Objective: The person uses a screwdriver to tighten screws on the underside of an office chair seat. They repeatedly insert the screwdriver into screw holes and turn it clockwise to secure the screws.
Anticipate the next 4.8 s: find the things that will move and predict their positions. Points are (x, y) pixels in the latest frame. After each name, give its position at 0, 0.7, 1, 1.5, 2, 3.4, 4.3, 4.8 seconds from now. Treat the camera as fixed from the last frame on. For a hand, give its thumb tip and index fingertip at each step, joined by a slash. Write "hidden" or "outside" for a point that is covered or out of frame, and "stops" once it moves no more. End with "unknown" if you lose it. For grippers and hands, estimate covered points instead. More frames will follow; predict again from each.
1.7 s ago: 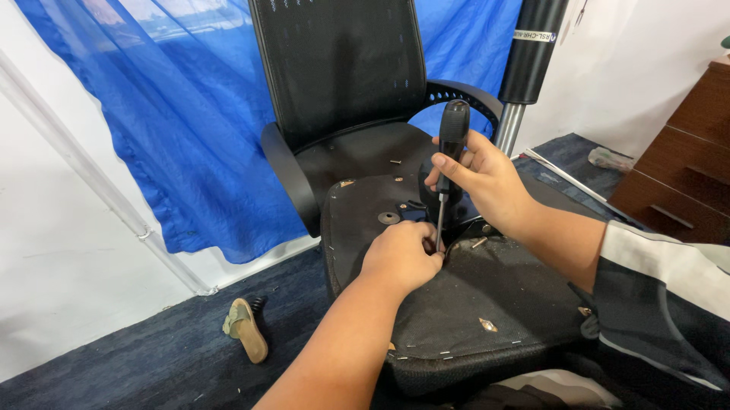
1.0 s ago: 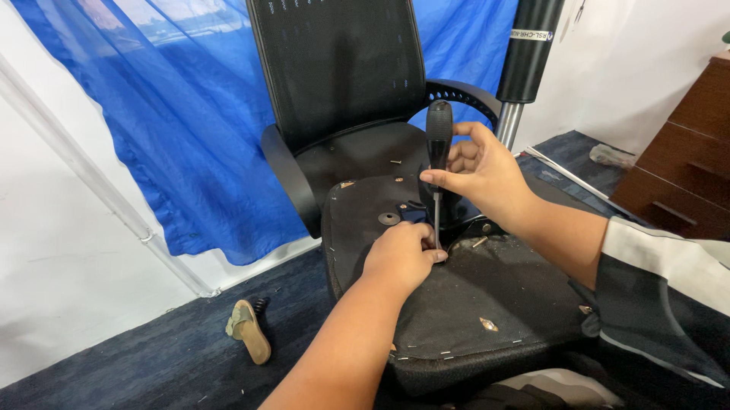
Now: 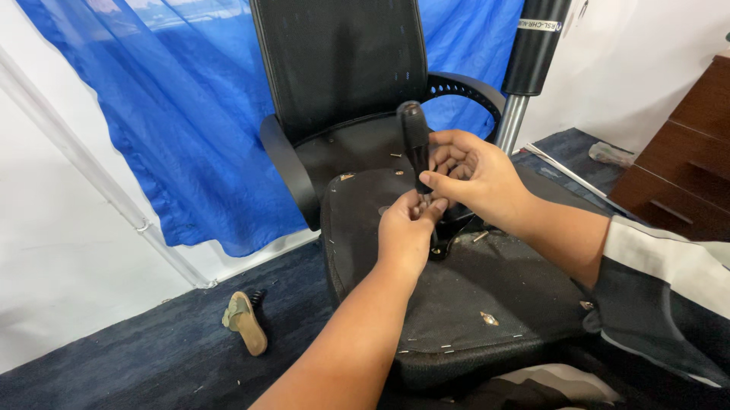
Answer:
black-handled screwdriver: (422, 169) (438, 165) (439, 166) (437, 165) (435, 164) (443, 164) stops
left hand: (441, 204)/(440, 207) (425, 185)/(441, 180) (424, 187)/(442, 181) (423, 184)/(439, 182) (419, 183)/(438, 181) (412, 161)/(435, 165) (430, 171)/(447, 172) (434, 173)/(443, 173)
right hand: (430, 180)/(424, 146) (434, 164)/(435, 146) (432, 171)/(428, 154) (428, 176)/(440, 143) (433, 173)/(432, 145) (443, 156)/(439, 135) (448, 143)/(439, 126) (440, 157)/(434, 138)

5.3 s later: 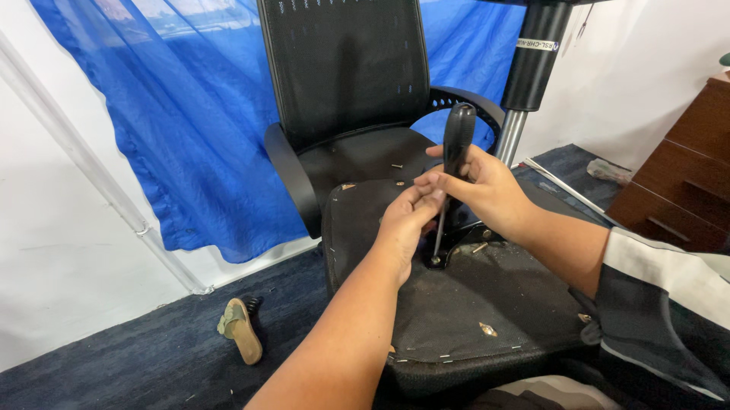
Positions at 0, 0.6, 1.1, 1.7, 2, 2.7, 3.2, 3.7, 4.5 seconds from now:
left hand: (439, 188)/(449, 188) (442, 193)/(438, 185) (434, 187)/(443, 186) (429, 186)/(448, 186) (435, 186)/(443, 184) (428, 181)/(449, 188) (429, 183)/(449, 189) (424, 181)/(446, 184) (422, 182)/(436, 181)
right hand: (437, 176)/(430, 153) (434, 175)/(429, 157) (449, 169)/(429, 147) (448, 164)/(429, 153) (444, 161)/(431, 147) (447, 160)/(432, 143) (443, 162)/(428, 145) (439, 168)/(428, 147) (436, 177)/(434, 159)

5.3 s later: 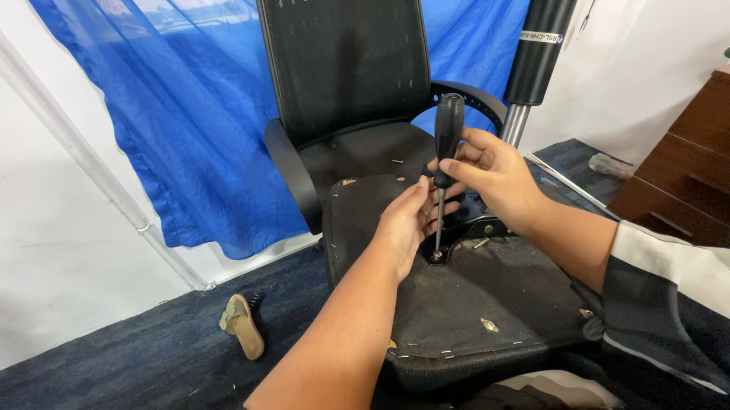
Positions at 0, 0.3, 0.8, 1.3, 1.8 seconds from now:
right hand: (446, 163)/(438, 139) (437, 169)/(434, 143) (437, 172)/(433, 152) (447, 160)/(428, 146) (445, 162)/(455, 139)

